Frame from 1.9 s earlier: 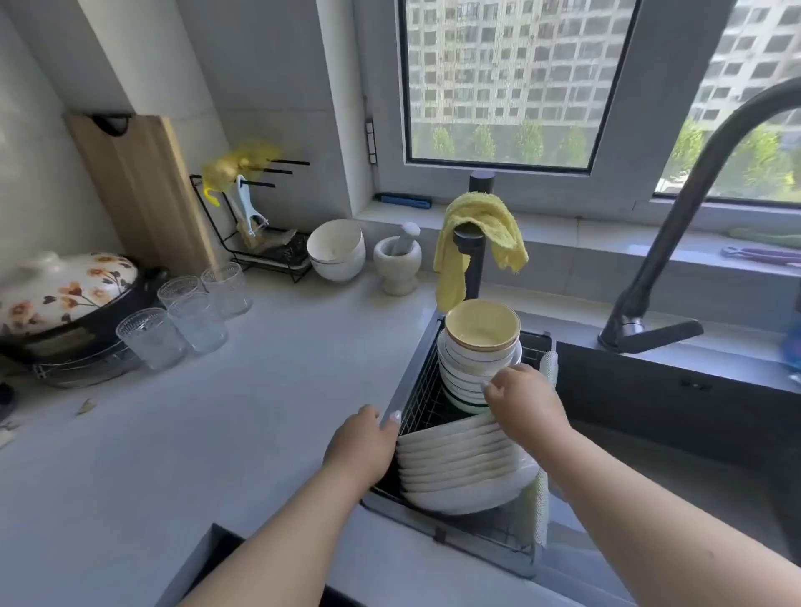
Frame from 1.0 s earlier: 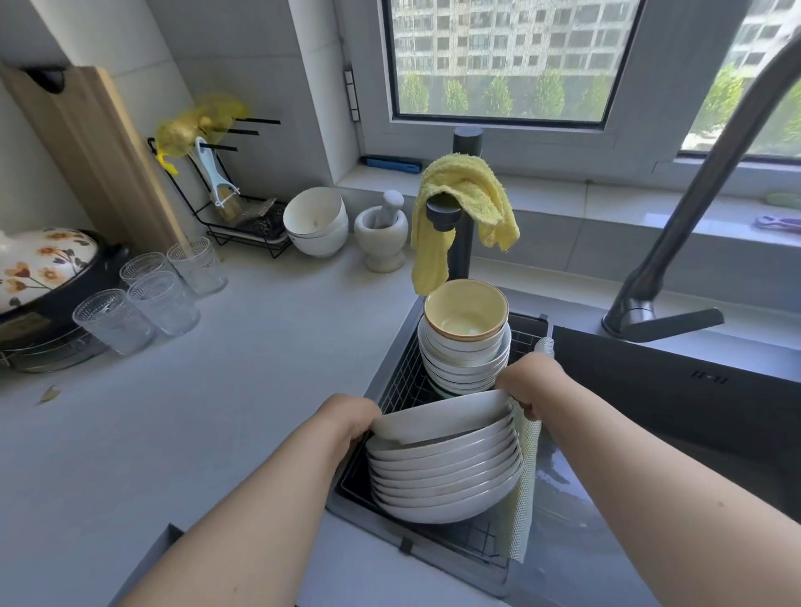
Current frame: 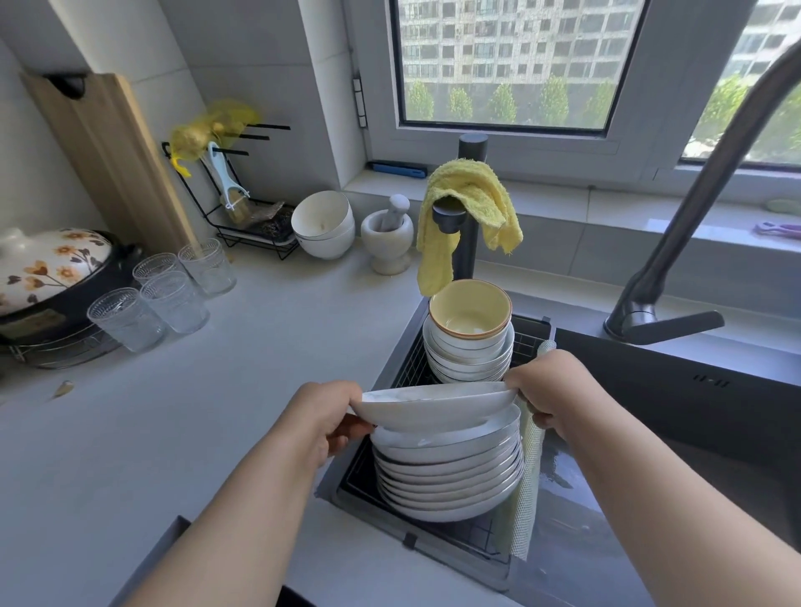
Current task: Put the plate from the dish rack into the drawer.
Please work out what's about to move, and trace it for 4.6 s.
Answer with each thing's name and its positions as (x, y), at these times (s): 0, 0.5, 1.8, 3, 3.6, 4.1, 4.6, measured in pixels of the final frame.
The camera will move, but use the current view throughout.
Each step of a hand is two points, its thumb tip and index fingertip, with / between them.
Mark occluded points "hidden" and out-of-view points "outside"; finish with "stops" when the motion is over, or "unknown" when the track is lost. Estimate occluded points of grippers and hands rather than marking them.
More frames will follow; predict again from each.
white plate: (434, 407) (356, 403) hidden hidden hidden hidden hidden
left hand: (360, 409)/(367, 408) (280, 437)/(284, 436) unknown
right hand: (526, 391)/(530, 385) (447, 373)/(431, 365) unknown

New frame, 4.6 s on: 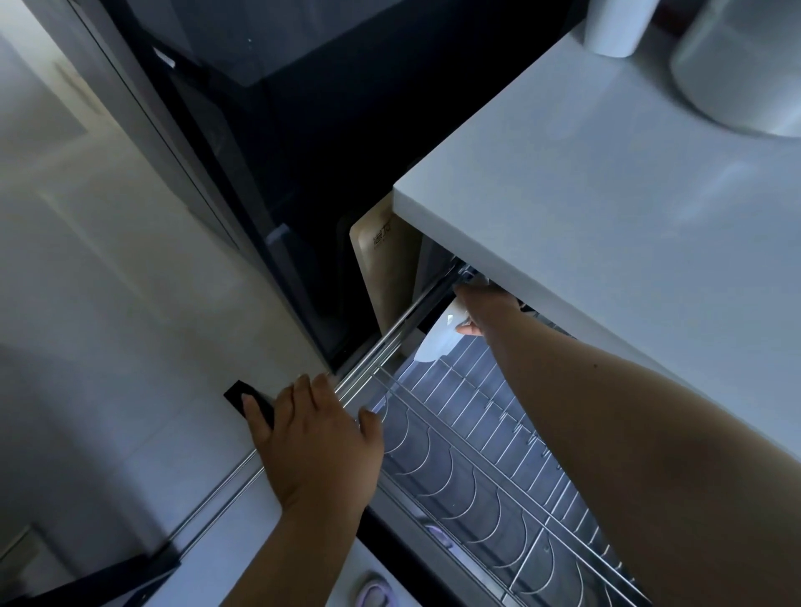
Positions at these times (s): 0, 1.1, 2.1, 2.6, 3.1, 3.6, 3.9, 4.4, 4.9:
white plate: (444, 332) (447, 314) stops
left hand: (360, 418)/(319, 398) (593, 548)/(574, 514) unknown
right hand: (458, 283)/(466, 295) outside/(764, 542) unknown

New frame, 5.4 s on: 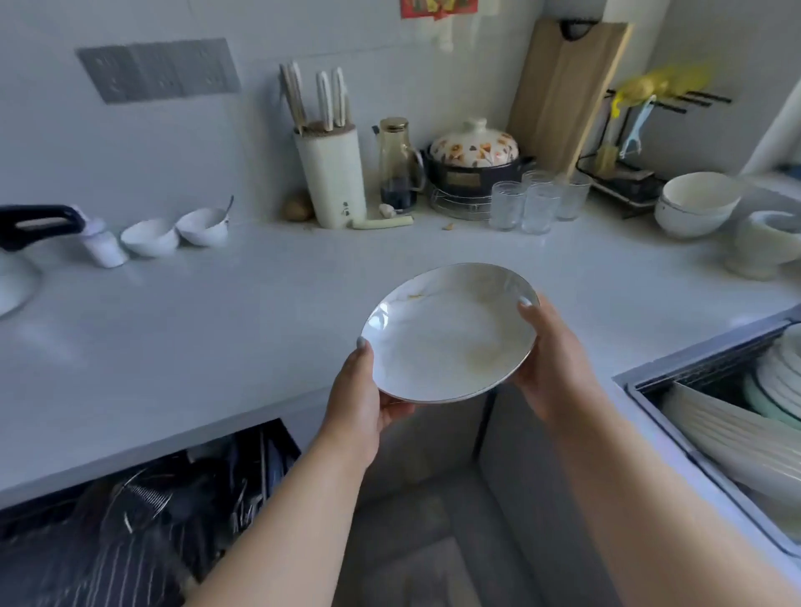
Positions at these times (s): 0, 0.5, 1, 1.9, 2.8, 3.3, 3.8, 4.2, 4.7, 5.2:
white plate: (449, 332) (102, 492) outside outside outside outside outside stops
left hand: (363, 336)/(391, 338) outside outside outside outside outside outside outside (36, 556)/(46, 573) (399, 427)/(399, 445)
right hand: (520, 303)/(500, 282) (136, 440)/(119, 430) outside outside outside outside outside outside (135, 507)/(161, 506) (546, 422)/(543, 434)

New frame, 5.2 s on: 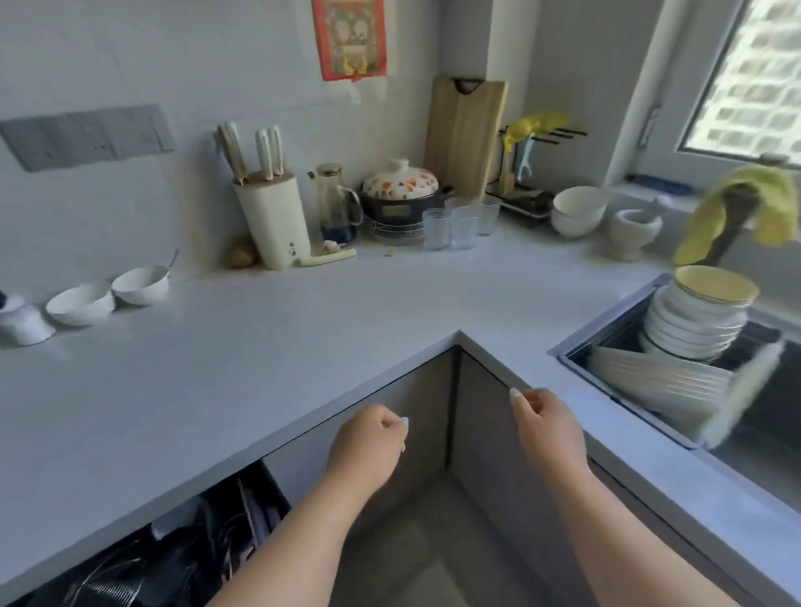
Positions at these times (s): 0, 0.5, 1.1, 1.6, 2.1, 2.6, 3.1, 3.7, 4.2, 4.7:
white plate: (661, 364) (661, 364) (667, 363) (670, 350) (646, 337) (505, 351) (310, 430) outside outside outside
left hand: (401, 416)/(404, 433) (603, 360)/(600, 379) (623, 358)/(637, 362) (637, 349)/(642, 351) (601, 348)/(605, 355) (445, 340)/(455, 335) (206, 460)/(251, 448) outside outside outside
right hand: (515, 387)/(515, 399) (685, 397)/(693, 425) (691, 394)/(695, 428) (747, 379)/(705, 417) (697, 353)/(705, 338) (560, 346)/(555, 328) (369, 406)/(351, 400) outside outside outside

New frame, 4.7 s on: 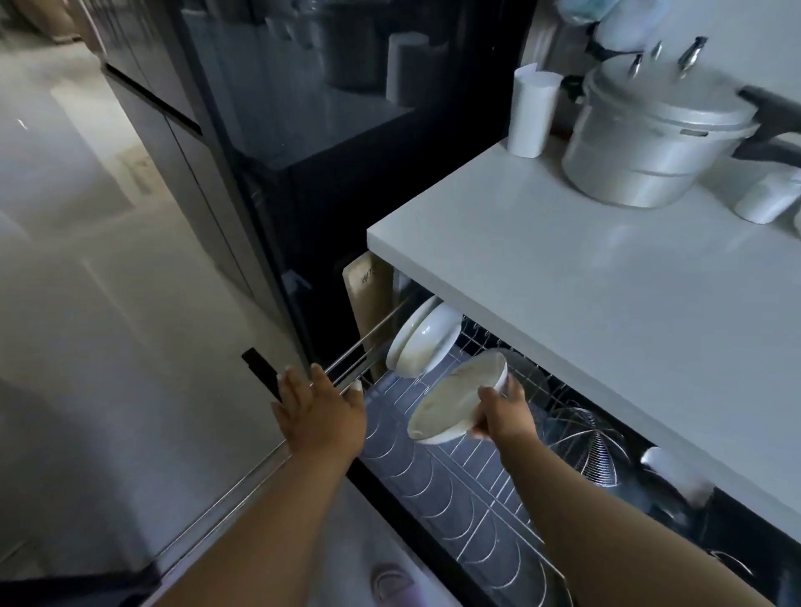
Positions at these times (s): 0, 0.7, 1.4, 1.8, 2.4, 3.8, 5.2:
white plate: (457, 398) (438, 368) (434, 357) (440, 349) stops
left hand: (352, 380)/(309, 362) (353, 401)/(314, 383) (352, 391)/(311, 369) (349, 394)/(317, 378) (459, 479)/(446, 448) unknown
right hand: (482, 393)/(502, 374) (447, 332)/(459, 333) (437, 328)/(467, 326) (436, 351)/(445, 361) (558, 425)/(536, 434) unknown

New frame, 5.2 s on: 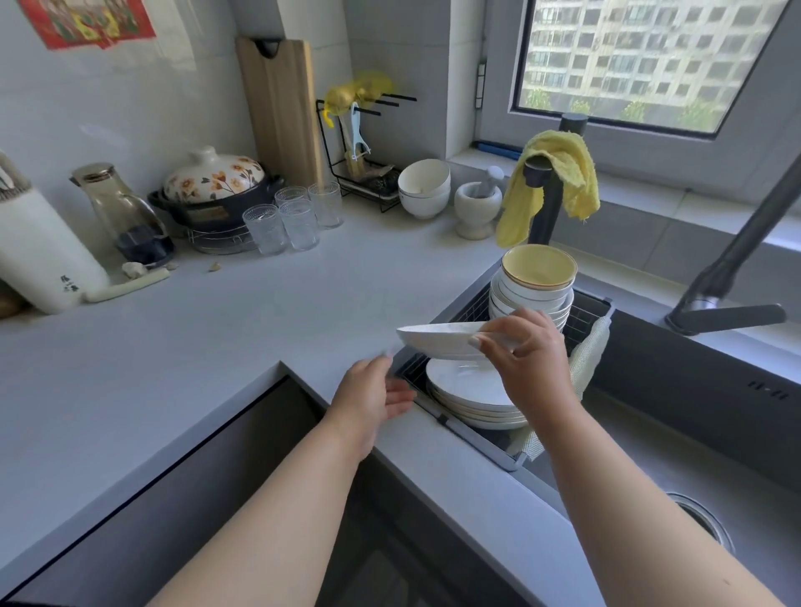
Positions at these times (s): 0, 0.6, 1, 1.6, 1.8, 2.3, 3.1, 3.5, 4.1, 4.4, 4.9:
white plate: (456, 339) (197, 411) outside hidden hidden hidden outside outside outside outside outside
left hand: (389, 354)/(393, 364) (171, 439)/(186, 406) outside unknown
right hand: (467, 337)/(476, 337) (275, 355)/(268, 353) outside outside unknown

